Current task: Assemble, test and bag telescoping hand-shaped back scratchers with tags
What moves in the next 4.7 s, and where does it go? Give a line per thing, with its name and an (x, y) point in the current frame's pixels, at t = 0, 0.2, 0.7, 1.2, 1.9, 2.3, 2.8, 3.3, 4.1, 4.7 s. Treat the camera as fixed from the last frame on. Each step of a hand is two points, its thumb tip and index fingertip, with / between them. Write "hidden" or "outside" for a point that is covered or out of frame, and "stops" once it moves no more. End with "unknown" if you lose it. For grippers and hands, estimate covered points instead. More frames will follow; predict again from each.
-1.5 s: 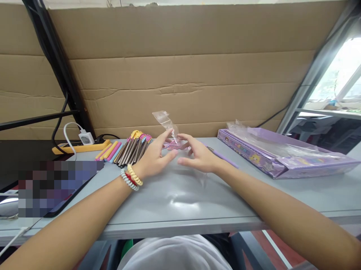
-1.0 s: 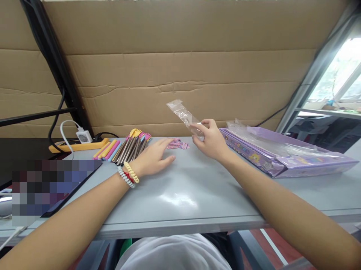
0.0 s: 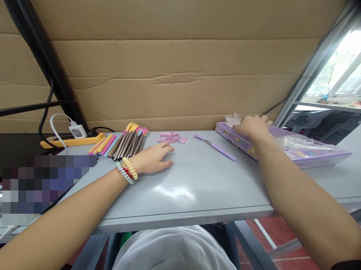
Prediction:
purple telescoping back scratcher: (210, 144) (210, 144) (210, 144) (210, 144) (201, 138) (208, 140) (189, 130) (190, 117) (205, 105) (182, 110)
purple handle grip: (226, 154) hidden hidden hidden hidden (220, 152) (174, 142) hidden hidden (74, 117)
left hand: (173, 162)/(175, 151) (172, 161)/(173, 151) (167, 155)/(163, 149) (168, 157)/(163, 151) (168, 158)/(163, 152) (167, 157)/(163, 153) (182, 147)/(182, 150) (167, 134)/(166, 136) (114, 114)/(118, 114) (111, 118)/(112, 119)
right hand: (231, 126)/(237, 125) (201, 133)/(206, 128) (191, 148)/(196, 137) (193, 148)/(195, 137) (203, 143)/(206, 142) (205, 143)/(208, 145) (180, 145)/(179, 143) (216, 101)/(211, 115) unknown

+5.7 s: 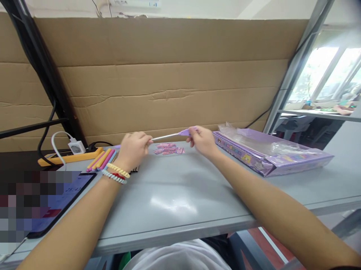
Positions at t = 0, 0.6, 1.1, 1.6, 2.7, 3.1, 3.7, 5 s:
purple telescoping back scratcher: (165, 137) (184, 121) (182, 125) (165, 133) (183, 149) (193, 135) (201, 123) (210, 115)
purple handle grip: (117, 147) (81, 136) (87, 139) (99, 143) hidden hidden hidden (182, 148)
left hand: (149, 141)/(150, 143) (112, 131)/(114, 133) (117, 137)/(118, 136) (134, 139)/(135, 141) (175, 155)/(175, 159) (171, 151)/(172, 152) (175, 138)/(175, 146) (196, 160)/(184, 141)
right hand: (189, 126)/(190, 137) (273, 104)/(265, 111) (257, 110)/(256, 112) (204, 123)/(204, 128) (172, 148)/(178, 159) (196, 129)/(208, 136) (175, 127)/(174, 136) (183, 122)/(196, 133)

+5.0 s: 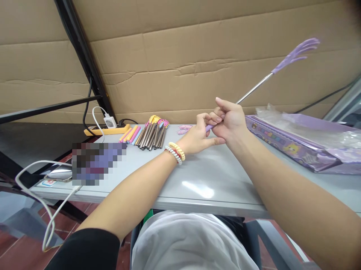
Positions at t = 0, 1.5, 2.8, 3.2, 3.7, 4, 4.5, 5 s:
purple telescoping back scratcher: (255, 89) (269, 84) (267, 93) (278, 77) (245, 72) (231, 78) (227, 82) (218, 86)
purple handle grip: (209, 128) (207, 128) (212, 132) (217, 135) (202, 139) (206, 132) (207, 136) (209, 131)
left hand: (226, 142)/(212, 121) (229, 139)/(204, 134) (222, 140)/(209, 143) (234, 145)/(209, 146) (201, 141)/(200, 143) (205, 135)/(207, 133) (209, 139)/(213, 136) (210, 136)/(211, 135)
right hand: (216, 99)/(229, 113) (228, 94)/(236, 108) (240, 94)/(249, 104) (257, 82)/(262, 101) (219, 106)/(230, 112) (211, 111)/(222, 117) (212, 113)/(221, 117) (209, 115)/(218, 119)

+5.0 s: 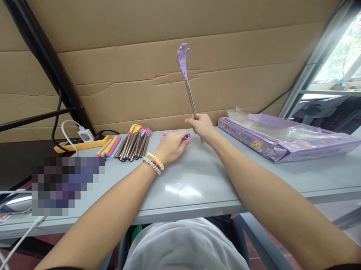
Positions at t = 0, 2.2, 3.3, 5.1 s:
purple telescoping back scratcher: (190, 94) (183, 94) (211, 91) (187, 129)
purple handle grip: (186, 137) hidden (114, 147) (114, 147)
left hand: (189, 141)/(190, 140) (117, 131)/(106, 139) (180, 146)/(181, 140) (167, 136)/(156, 143)
right hand: (186, 121)/(194, 124) (187, 123)/(196, 125) (187, 108)/(188, 127) unknown

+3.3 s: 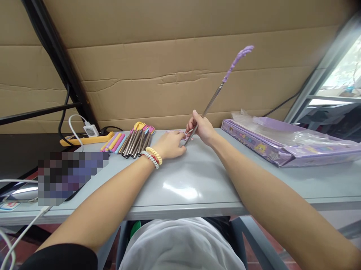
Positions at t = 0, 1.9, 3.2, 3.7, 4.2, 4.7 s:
purple telescoping back scratcher: (217, 92) (190, 129) (174, 141) (172, 135) (139, 124) (141, 128)
left hand: (183, 146)/(184, 140) (171, 135)/(159, 142) (174, 143)/(169, 144) (168, 135)/(166, 137) (141, 129)/(139, 129) (142, 131)/(140, 129)

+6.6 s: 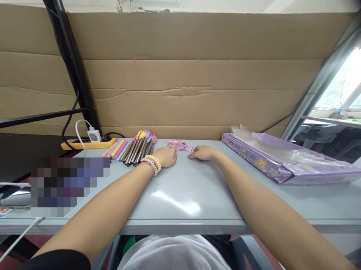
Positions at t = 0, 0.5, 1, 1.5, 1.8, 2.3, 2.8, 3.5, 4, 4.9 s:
purple telescoping back scratcher: (142, 146) (142, 146) (142, 146) (142, 146) (142, 146) (142, 146) (142, 146) (142, 146) (142, 146) (145, 138)
left hand: (176, 156)/(175, 151) (187, 164)/(176, 164) (186, 170)/(173, 164) (185, 169)/(173, 166) (183, 168)/(172, 167) (183, 168)/(172, 167) (182, 168)/(172, 168) (182, 168)/(173, 168) (171, 152)/(166, 150) (147, 141)/(143, 143)
right hand: (188, 159)/(195, 158) (190, 167)/(197, 158) stops

